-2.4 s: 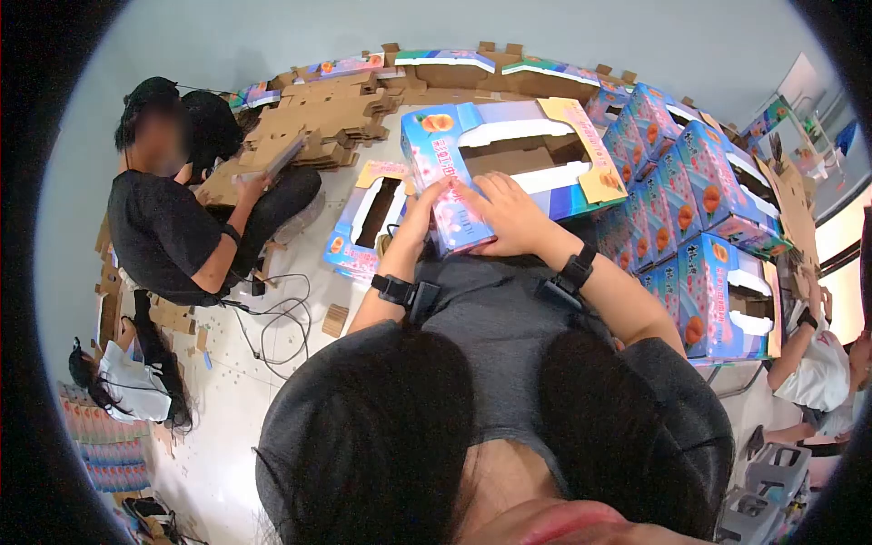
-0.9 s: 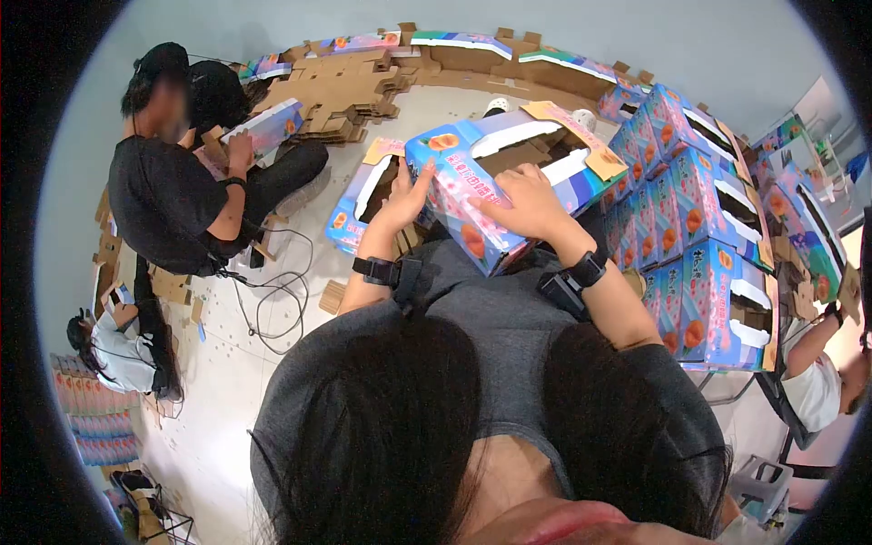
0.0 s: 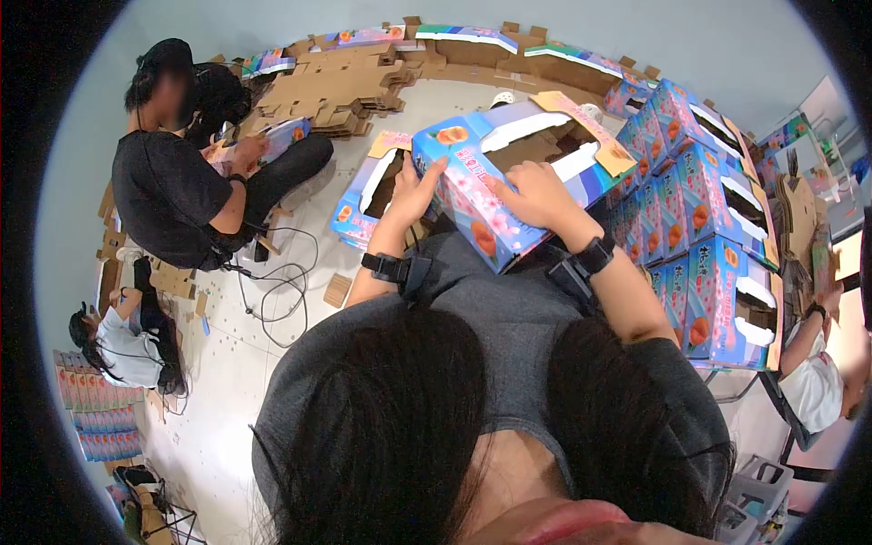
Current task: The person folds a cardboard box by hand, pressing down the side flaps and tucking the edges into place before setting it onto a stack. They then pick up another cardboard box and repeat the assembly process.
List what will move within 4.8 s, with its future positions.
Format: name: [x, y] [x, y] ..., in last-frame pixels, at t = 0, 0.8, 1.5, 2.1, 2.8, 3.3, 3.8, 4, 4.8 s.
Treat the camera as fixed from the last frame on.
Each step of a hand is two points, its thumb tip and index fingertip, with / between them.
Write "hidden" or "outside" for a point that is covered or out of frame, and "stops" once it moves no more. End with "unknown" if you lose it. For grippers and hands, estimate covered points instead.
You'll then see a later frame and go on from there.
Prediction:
blue peach-print cardboard box: [518, 174] [749, 198] [764, 297] stops
blue peach-print cardboard box: [373, 191] [373, 191] [373, 191] [373, 191] [373, 191] [373, 191] [395, 173] [396, 174] [392, 117]
left hand: [441, 161]/[402, 154] [409, 150]/[424, 155] [434, 163]/[429, 167] [460, 207]/[440, 205] [390, 180]/[386, 184] [386, 231]/[375, 222] [385, 246]/[396, 196] [385, 249]/[393, 200] [388, 188]/[412, 144]
right hand: [490, 188]/[512, 193] [748, 228]/[757, 243] [769, 294]/[776, 319] [763, 301]/[772, 308] [564, 188]/[563, 181] [583, 148]/[582, 148] [625, 221]/[620, 217] [624, 265]/[621, 259] [622, 156]/[624, 150]

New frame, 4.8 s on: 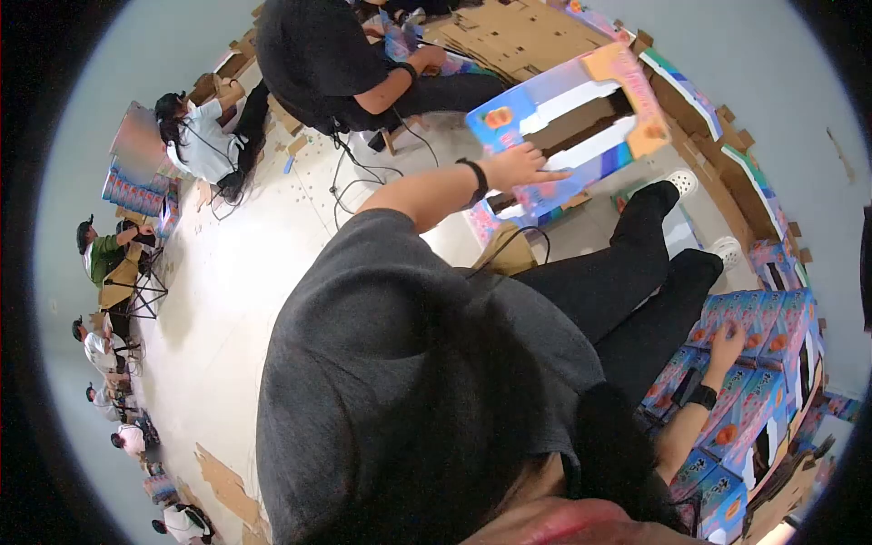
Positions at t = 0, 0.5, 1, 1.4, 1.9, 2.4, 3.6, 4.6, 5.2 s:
blue peach-print cardboard box: [572, 132] [712, 263] [672, 340] [659, 324] [654, 313] [654, 356] [640, 372] stops
left hand: [523, 191]/[572, 173] [604, 255]/[654, 300] [641, 309]/[682, 347] [627, 339]/[633, 301] [632, 327]/[630, 294] [592, 376]/[611, 341] [582, 372]/[595, 357] stops
right hand: [726, 325]/[732, 322] [673, 384]/[682, 382] [653, 354]/[666, 355] [633, 360]/[670, 339] [649, 370]/[685, 354] [637, 445]/[669, 423] [705, 468]/[728, 468] [732, 455]/[729, 459] [739, 454]/[727, 460]

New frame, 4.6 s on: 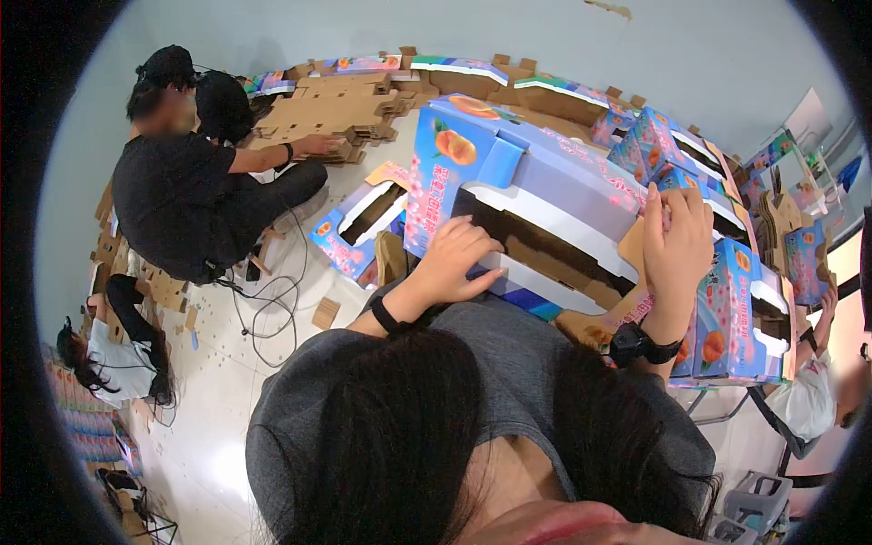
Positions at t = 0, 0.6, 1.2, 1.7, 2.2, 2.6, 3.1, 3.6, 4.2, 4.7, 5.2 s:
left hand: [500, 269]/[498, 250] [500, 270]/[500, 247] [491, 205]/[526, 245] [452, 181]/[503, 173] [462, 180]/[512, 167] [458, 189]/[509, 173] [454, 192]/[505, 176] [452, 195]/[500, 177] [449, 199]/[501, 179] [448, 201]/[500, 180] [485, 215]/[535, 205]
right hand: [654, 192]/[662, 202] [659, 188]/[662, 206] [652, 196]/[666, 218] [622, 236]/[663, 236] [625, 230]/[660, 233] [626, 231]/[660, 230] [631, 226]/[660, 222] [611, 245]/[652, 206] [609, 276]/[644, 204] [616, 283]/[641, 205] [616, 273]/[643, 201]

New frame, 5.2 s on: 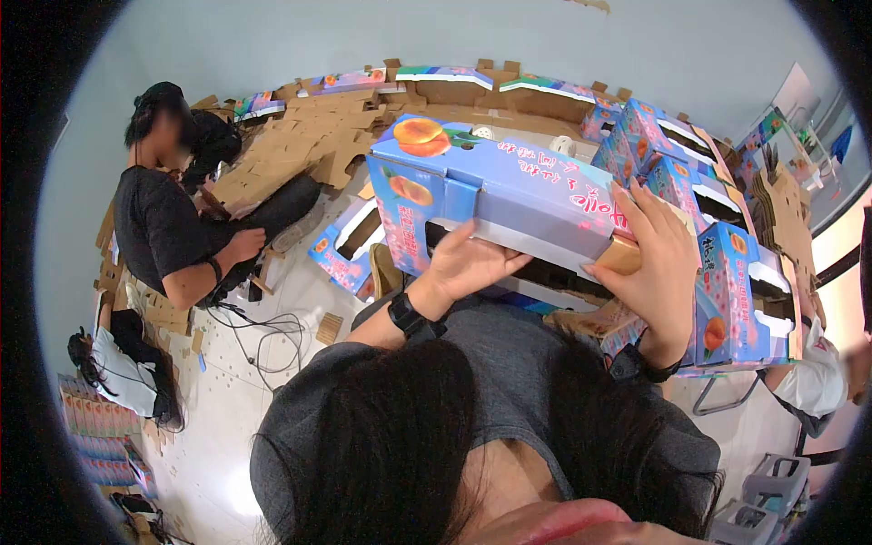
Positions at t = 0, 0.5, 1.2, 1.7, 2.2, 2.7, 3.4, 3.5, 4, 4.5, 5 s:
blue peach-print cardboard box: [518, 221] [518, 220] [523, 213] [522, 215] [534, 213] [536, 227] [502, 181] [498, 179] [496, 104] [513, 150] [531, 135]
left hand: [467, 220]/[517, 206] [577, 291]/[597, 266] [579, 265]/[598, 244] [579, 260]/[601, 246] [476, 294]/[541, 296] [415, 270]/[411, 186] [414, 188]/[418, 185] [411, 188]/[421, 187] [387, 176]/[410, 176] [474, 230]/[485, 224] [467, 230]/[491, 224]
right hand: [602, 266]/[622, 191] [605, 271]/[623, 192] [609, 267]/[628, 191] [606, 268]/[625, 194] [615, 255]/[639, 184] [643, 320]/[664, 227] [612, 271]/[619, 277] [589, 275]/[595, 287] [488, 249]/[517, 186] [520, 239]/[538, 215] [543, 243]/[555, 209]

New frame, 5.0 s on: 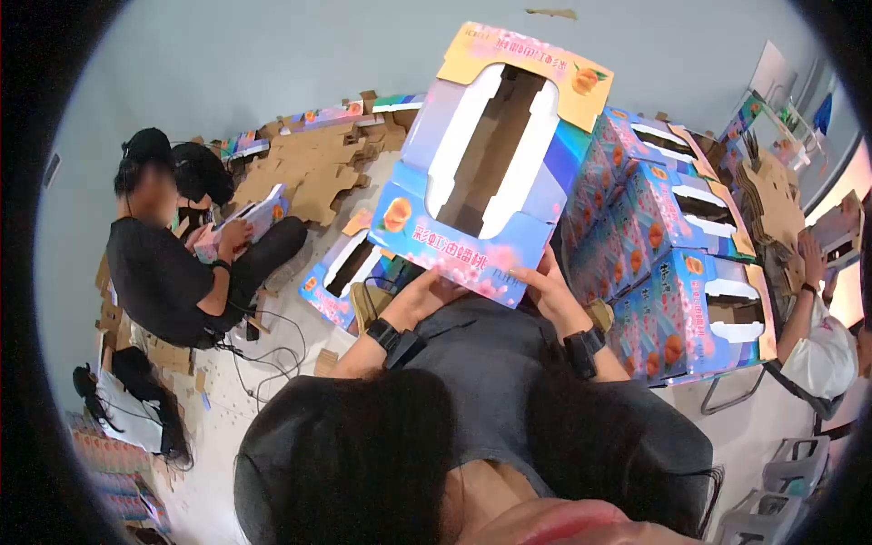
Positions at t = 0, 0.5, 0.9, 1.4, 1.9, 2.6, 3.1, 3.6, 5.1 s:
blue peach-print cardboard box: [493, 161] [631, 142] [699, 169] [707, 193] stops
left hand: [435, 264]/[462, 255] [453, 258]/[477, 255] [449, 249]/[473, 251] [449, 250]/[473, 251] [448, 250]/[472, 251] [427, 250]/[458, 250] [414, 255]/[456, 259] [414, 261]/[456, 268] [278, 245]/[304, 236]
right hand: [512, 270]/[525, 232] [665, 211]/[647, 192] [719, 190]/[716, 193] [723, 205]/[715, 213] [658, 190]/[694, 194] [506, 290]/[512, 268] [509, 300]/[508, 288] [509, 300]/[509, 289] [536, 263]/[557, 289]

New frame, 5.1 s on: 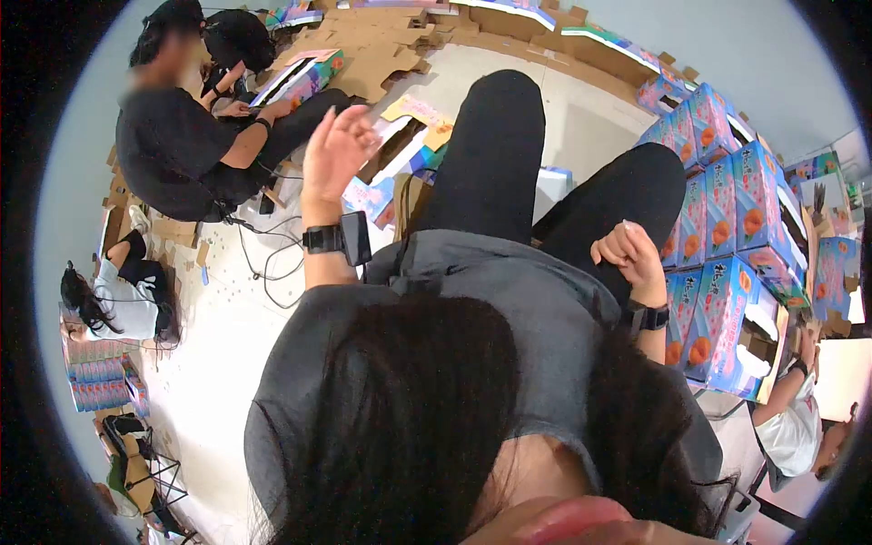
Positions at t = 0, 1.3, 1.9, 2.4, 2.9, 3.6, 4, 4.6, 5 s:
left hand: [325, 114]/[361, 109] [453, 145]/[441, 144] [490, 141]/[483, 109] [550, 125]/[536, 103] [542, 132]/[529, 106] [554, 209]/[546, 187] [560, 191]/[544, 166] [557, 125]/[527, 132] [548, 123]/[551, 134]
right hand: [628, 219]/[636, 254] [633, 219]/[640, 254] [645, 167]/[647, 181] [628, 152]/[652, 145] [572, 195]/[589, 177] [556, 185]/[554, 177] [568, 161]/[567, 144] [561, 167]/[582, 141] [560, 163]/[585, 145]

